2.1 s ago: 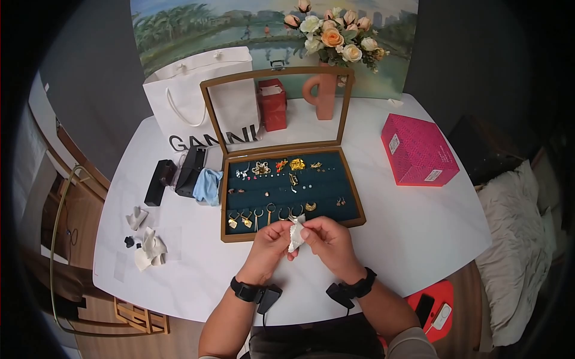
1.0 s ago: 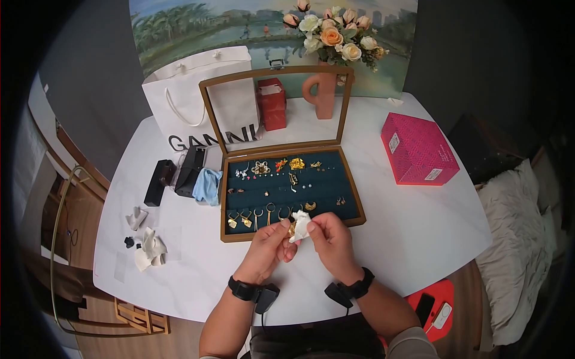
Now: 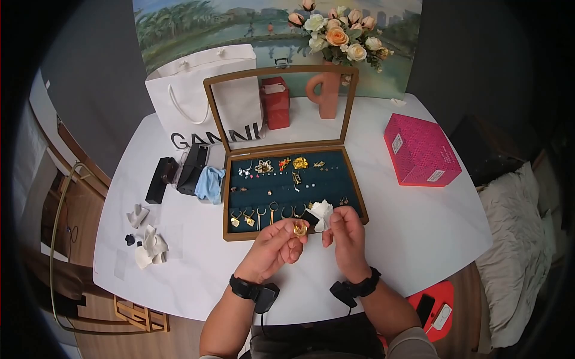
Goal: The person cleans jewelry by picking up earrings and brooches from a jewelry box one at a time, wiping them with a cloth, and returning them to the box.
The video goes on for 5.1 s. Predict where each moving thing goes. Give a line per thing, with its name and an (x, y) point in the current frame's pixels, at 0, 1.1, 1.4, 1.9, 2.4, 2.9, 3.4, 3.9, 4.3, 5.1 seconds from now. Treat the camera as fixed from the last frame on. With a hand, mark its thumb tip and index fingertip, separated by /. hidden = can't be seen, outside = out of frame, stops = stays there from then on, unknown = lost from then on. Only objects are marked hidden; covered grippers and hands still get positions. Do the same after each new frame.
white cleaning cloth: (321, 215) (312, 229) (310, 234) (306, 231) (308, 228) (308, 231) (304, 232) (303, 232) (308, 232) (308, 238)
left hand: (288, 222)/(305, 226) (303, 232)/(301, 231) (301, 230)/(299, 229) (301, 229)/(302, 231) (303, 232)/(305, 236) (302, 230)/(305, 238) (296, 225)/(300, 231) (296, 226)/(300, 233) (295, 224)/(300, 229) (303, 231)/(304, 235)
right hand: (334, 215)/(329, 219) (319, 224)/(318, 222) (318, 226)/(316, 222) (308, 230)/(310, 235) (312, 225)/(313, 233) (311, 226)/(313, 237) (308, 225)/(308, 234) (307, 228)/(308, 236) (313, 226)/(310, 236) (312, 229)/(311, 240)

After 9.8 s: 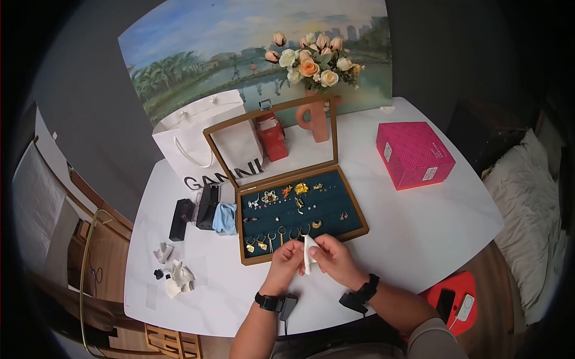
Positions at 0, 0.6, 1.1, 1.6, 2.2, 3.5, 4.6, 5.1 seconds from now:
white cleaning cloth: (309, 252) (311, 251) (313, 251) (311, 253) (321, 233) (311, 252) (316, 250) (315, 249)
right hand: (311, 251)/(311, 249) (313, 250)/(313, 248) (313, 251)/(319, 242) (311, 254)/(316, 248) (326, 240)/(331, 238) (314, 249)/(317, 249) (319, 242)/(320, 248) (320, 242)/(321, 248)

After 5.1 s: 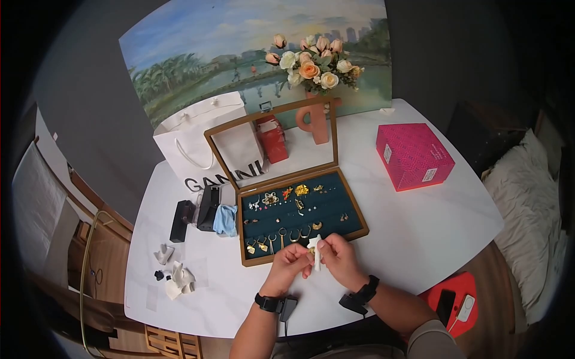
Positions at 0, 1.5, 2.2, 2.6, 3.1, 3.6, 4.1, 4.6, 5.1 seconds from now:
white cleaning cloth: (315, 250) (316, 254) (311, 251) (317, 242) (312, 250) (312, 251) (314, 248) (311, 250) (362, 211)
gold crescent earring: (311, 251) hidden hidden (311, 247) (309, 246) (308, 244) (307, 245) (306, 244) (299, 240)
left hand: (310, 255)/(309, 257) (311, 256)/(311, 258) (308, 254)/(308, 254) (306, 251)/(305, 252) (306, 251)/(305, 253) (308, 252)/(304, 251) (306, 250)/(304, 247) (305, 249)/(304, 248) (295, 239)/(296, 241)
right hand: (320, 243)/(321, 249) (318, 245)/(321, 250) (315, 249)/(315, 250) (320, 241)/(319, 244) (316, 248)/(316, 252) (316, 247)/(313, 255) (319, 244)/(317, 252) (316, 248)/(315, 252) (369, 206)/(365, 213)

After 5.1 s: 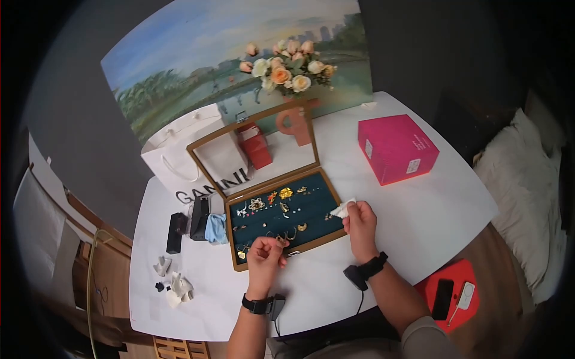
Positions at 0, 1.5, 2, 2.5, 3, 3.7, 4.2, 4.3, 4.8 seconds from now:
white cleaning cloth: (342, 209) (350, 203) (350, 203) (348, 204) (337, 210) (322, 222) stops
gold crescent earring: (284, 242) hidden hidden hidden (312, 224) stops
silver hoop earring: (290, 234) (290, 234) (290, 234) (290, 234) (290, 234) (290, 234) (280, 234) stops
left hand: (279, 242)/(280, 244) (316, 222)/(315, 223) (321, 224)/(319, 222) (320, 233)/(321, 226) (263, 241)/(260, 235) (269, 249)/(269, 242) (281, 253)/(281, 242) stops
right hand: (350, 204)/(346, 211) (359, 198)/(354, 207) (359, 198)/(353, 206) (356, 198)/(351, 207) (345, 204)/(342, 212) (326, 217)/(329, 223) (324, 220)/(327, 226) stops

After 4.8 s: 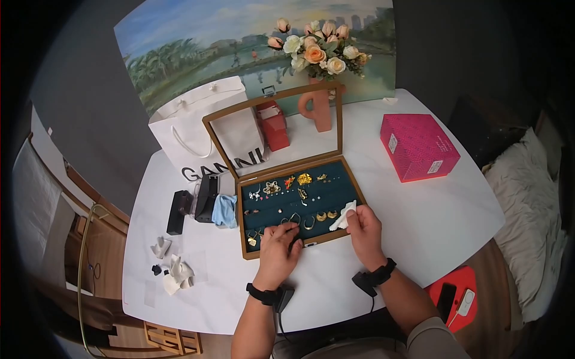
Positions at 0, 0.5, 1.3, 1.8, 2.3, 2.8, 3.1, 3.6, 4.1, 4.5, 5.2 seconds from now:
white cleaning cloth: (343, 216) (342, 218) (307, 241) (309, 237) (313, 234) (305, 240) (311, 234) (317, 242) (326, 227) (309, 239) (310, 245)
silver hoop earring: (295, 220) (287, 223) (307, 231) (309, 233) hidden hidden hidden hidden (299, 230) (304, 234) (306, 233)
left hand: (299, 243)/(298, 230) (288, 235)/(286, 230) (299, 238)/(302, 233) (302, 240)/(303, 242) (301, 235)/(305, 240) (298, 237)/(300, 242) (303, 240)/(304, 243) (314, 252)/(315, 252) (295, 234)/(300, 240) (302, 239)/(304, 245) (304, 241)/(304, 241)
right hand: (348, 212)/(351, 220) (347, 214)/(350, 221) (311, 237)/(309, 241) (311, 232)/(309, 239) (316, 231)/(314, 233) (307, 239)/(307, 239) (312, 233)/(311, 235) (318, 232)/(319, 244) (332, 219)/(328, 229) (312, 237)/(310, 243) (313, 237)/(306, 248)

